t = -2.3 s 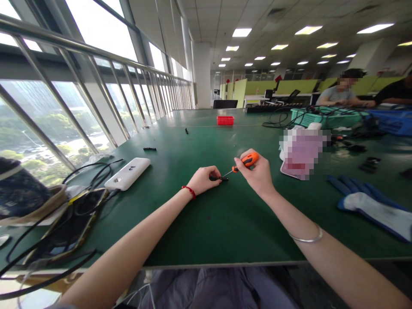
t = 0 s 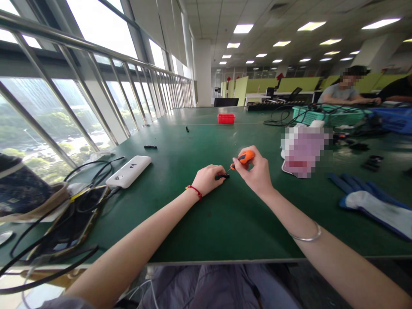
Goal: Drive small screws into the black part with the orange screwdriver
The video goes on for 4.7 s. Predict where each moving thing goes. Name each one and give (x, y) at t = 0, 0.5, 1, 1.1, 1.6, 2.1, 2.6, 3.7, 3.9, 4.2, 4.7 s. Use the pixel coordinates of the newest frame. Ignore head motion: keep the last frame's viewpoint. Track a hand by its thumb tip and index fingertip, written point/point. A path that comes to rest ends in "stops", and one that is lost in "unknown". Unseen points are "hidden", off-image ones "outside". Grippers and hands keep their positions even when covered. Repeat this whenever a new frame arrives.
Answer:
orange screwdriver: (241, 160) (237, 157) (224, 148) (225, 147) (226, 149) stops
right hand: (234, 160)/(241, 160) (229, 150)/(238, 155) (217, 143)/(224, 145) (217, 140)/(226, 144) (220, 143)/(222, 142) (219, 147)/(224, 144) (219, 141)/(226, 143) (220, 145)/(223, 143) (219, 145)/(224, 145) (219, 144)/(223, 144) (221, 147)/(222, 142)

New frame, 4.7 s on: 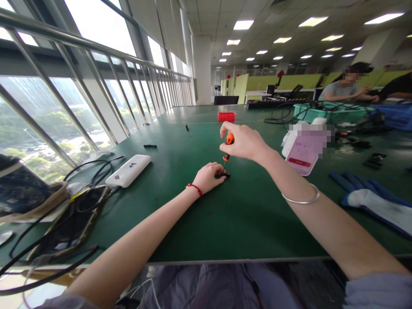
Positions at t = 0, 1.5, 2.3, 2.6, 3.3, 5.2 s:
right hand: (221, 145)/(222, 140) (227, 139)/(229, 144) stops

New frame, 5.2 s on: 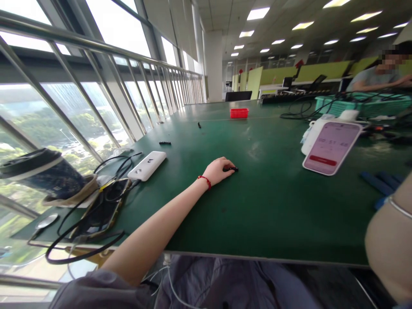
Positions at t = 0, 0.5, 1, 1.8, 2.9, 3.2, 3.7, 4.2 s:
orange screwdriver: hidden hidden (322, 142) (238, 161) (238, 160) (236, 157) (241, 155) (240, 156)
small black plastic part: (230, 168) (230, 169) (229, 166) (231, 162) (216, 155) (233, 162) stops
left hand: (233, 172)/(235, 170) (233, 172)/(235, 170) (232, 170)/(233, 169) (231, 165)/(232, 163) (215, 153)/(220, 156) (232, 160)/(233, 165) (231, 166)/(233, 162) (232, 165)/(233, 165)

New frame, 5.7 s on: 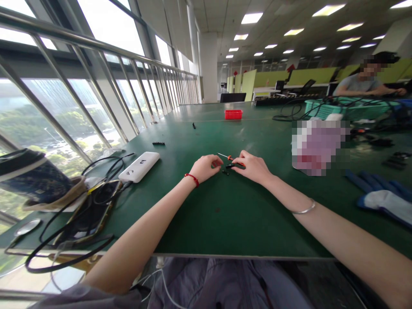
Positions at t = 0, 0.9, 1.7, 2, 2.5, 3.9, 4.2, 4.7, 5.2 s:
orange screwdriver: (236, 161) (234, 169) (232, 167) (233, 166) (232, 166) (234, 155) (243, 153) (241, 158) (240, 159)
small black plastic part: (229, 167) (229, 171) (228, 169) (227, 170) (226, 167) (227, 165) (227, 167) (180, 151) (165, 164)
left hand: (219, 168)/(223, 166) (227, 171)/(225, 173) (225, 171)/(225, 172) (224, 170)/(224, 172) (223, 171)/(223, 173) (225, 167)/(226, 167) (230, 171)/(230, 170) (182, 154)/(180, 154) (166, 158)/(161, 157)
right hand: (233, 168)/(233, 165) (230, 175)/(230, 172) (230, 171)/(231, 172) (229, 173)/(232, 171) (230, 170)/(230, 172) (233, 164)/(232, 160) (242, 158)/(240, 156) (241, 161)/(238, 160) (240, 163)/(236, 162)

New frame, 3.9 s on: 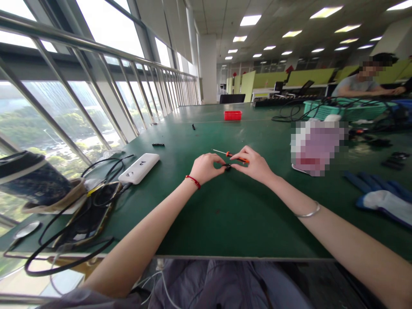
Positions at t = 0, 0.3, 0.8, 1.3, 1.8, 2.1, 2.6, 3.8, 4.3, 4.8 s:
orange screwdriver: (234, 156) (243, 154) (241, 159) (240, 160) (239, 160) (239, 161) (239, 161) (254, 153) (250, 149) (241, 142)
small black plastic part: (227, 167) (227, 168) (180, 152) (165, 165) (164, 165) (165, 165) (165, 165) (229, 174) stops
left hand: (225, 168)/(225, 168) (230, 172)/(230, 171) (182, 155)/(180, 155) (166, 160)/(161, 158) (166, 164)/(160, 162) (166, 164)/(160, 163) (167, 164)/(162, 163) (233, 178)/(232, 176) stops
right hand: (233, 165)/(232, 161) (242, 159)/(240, 157) (241, 163)/(238, 161) (240, 164)/(236, 163) (240, 165)/(236, 163) (239, 165)/(235, 164) (240, 166)/(235, 164) (251, 144)/(257, 150) (246, 136)/(252, 146) (234, 131)/(240, 139)

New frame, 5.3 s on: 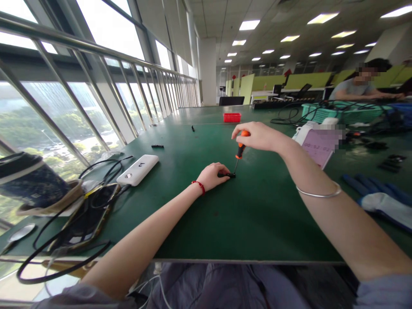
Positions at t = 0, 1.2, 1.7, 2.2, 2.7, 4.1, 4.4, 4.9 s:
right hand: (236, 139)/(235, 142) (237, 141)/(241, 146) (235, 141)/(241, 148) (238, 140)/(240, 142) (239, 140)/(240, 140) (234, 139)/(240, 144) stops

